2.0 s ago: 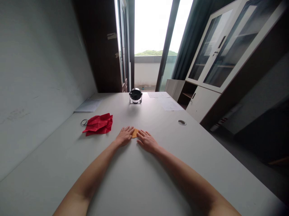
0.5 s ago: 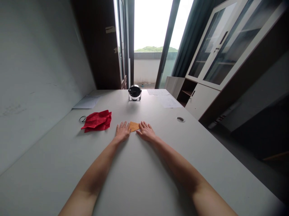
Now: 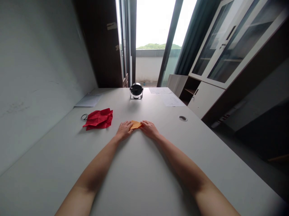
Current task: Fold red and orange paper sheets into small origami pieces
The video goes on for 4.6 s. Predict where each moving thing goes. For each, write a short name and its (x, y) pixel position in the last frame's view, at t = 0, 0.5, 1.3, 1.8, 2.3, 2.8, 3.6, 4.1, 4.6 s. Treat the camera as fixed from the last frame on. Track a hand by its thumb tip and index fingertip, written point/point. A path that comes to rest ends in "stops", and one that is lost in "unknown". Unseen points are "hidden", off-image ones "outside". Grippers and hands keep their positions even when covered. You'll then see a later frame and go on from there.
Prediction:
orange origami paper: (136, 125) (138, 126) (136, 127) (136, 126) (136, 125) (138, 124) (140, 126) (139, 128) (138, 135)
right hand: (141, 128)/(140, 123) (143, 123)/(144, 118) (141, 127)/(137, 121) (142, 126)/(140, 124) (140, 126)/(140, 125) (143, 123)/(143, 123) (144, 122)/(145, 125) (142, 124)/(141, 121) (138, 128)/(138, 125)

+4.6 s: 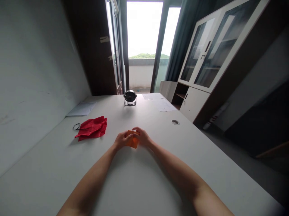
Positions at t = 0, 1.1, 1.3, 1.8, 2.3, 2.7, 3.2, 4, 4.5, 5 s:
orange origami paper: (134, 142) (134, 138) (136, 138) (135, 137) (133, 135) (130, 129) (133, 128) (133, 127) (133, 130) (132, 132)
left hand: (132, 136)/(132, 136) (131, 132)/(131, 133) (132, 134)/(132, 134) (131, 132)/(131, 133) (130, 132)/(130, 133) (124, 128)/(125, 128) (127, 130)/(128, 127) (127, 129)/(128, 127) (129, 130)/(129, 129) (130, 132)/(129, 129)
right hand: (133, 134)/(133, 131) (138, 129)/(138, 134) (138, 128)/(140, 133) (135, 135)/(135, 134) (137, 130)/(135, 134) (134, 135)/(133, 133) (138, 128)/(138, 132) (134, 133)/(133, 131) (136, 132)/(136, 131) (137, 132)/(135, 131)

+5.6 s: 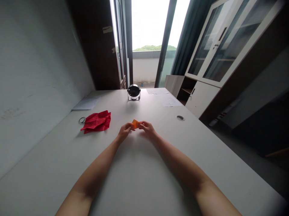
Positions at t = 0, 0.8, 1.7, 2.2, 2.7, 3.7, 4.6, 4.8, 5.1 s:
orange origami paper: (135, 124) (135, 129) stops
right hand: (140, 125)/(139, 125) (138, 127)/(137, 127) (137, 128)/(138, 130) stops

